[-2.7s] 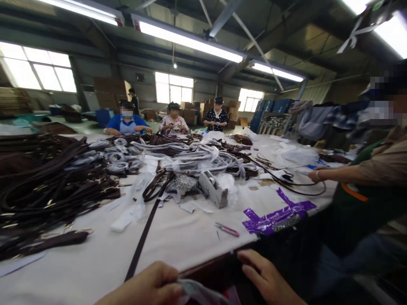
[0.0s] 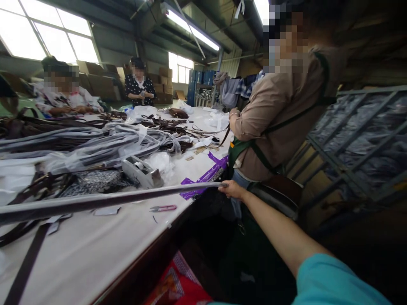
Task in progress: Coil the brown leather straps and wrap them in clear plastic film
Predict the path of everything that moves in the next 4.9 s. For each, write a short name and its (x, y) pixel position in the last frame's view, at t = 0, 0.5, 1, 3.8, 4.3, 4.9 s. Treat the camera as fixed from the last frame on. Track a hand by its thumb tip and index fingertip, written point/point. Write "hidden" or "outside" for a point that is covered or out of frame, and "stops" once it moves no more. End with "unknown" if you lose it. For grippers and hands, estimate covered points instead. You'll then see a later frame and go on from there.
brown leather strap in clear plastic sleeve: (108, 200) (108, 216) (72, 295) hidden hidden (69, 280)
right hand: (219, 189)/(224, 189) (221, 190)/(223, 194) (170, 234)/(166, 229) unknown

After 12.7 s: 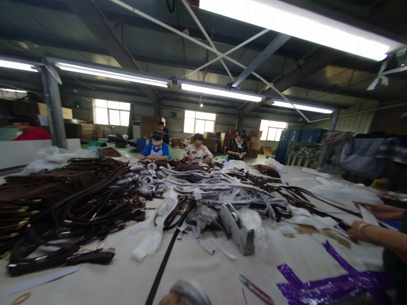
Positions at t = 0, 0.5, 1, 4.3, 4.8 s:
brown leather strap in clear plastic sleeve: hidden hidden hidden outside (161, 304)
small white paper strip: hidden hidden hidden (190, 274) outside

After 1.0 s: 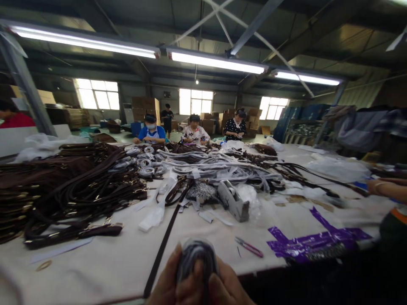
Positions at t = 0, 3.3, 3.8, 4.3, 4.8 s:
brown leather strap in clear plastic sleeve: hidden (154, 269) (164, 264) (180, 275) outside
small white paper strip: hidden (191, 240) (182, 271) (190, 286) outside

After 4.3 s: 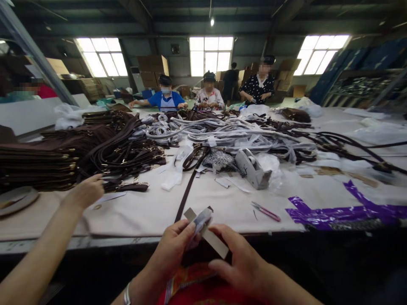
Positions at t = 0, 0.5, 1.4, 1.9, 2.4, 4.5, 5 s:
brown leather strap in clear plastic sleeve: (200, 226) (204, 266) (218, 276) (221, 281) (216, 276) hidden hidden
small white paper strip: (209, 236) (213, 260) (213, 270) (214, 273) (214, 272) hidden hidden
left hand: (197, 224)/(197, 233) (209, 271)/(213, 276) (210, 280)/(209, 288) (213, 282)/(212, 293) (215, 275)/(210, 288) unknown
right hand: (214, 261)/(206, 232) (218, 262)/(217, 254) (215, 257)/(210, 259) (214, 259)/(210, 264) (214, 267)/(213, 277) unknown

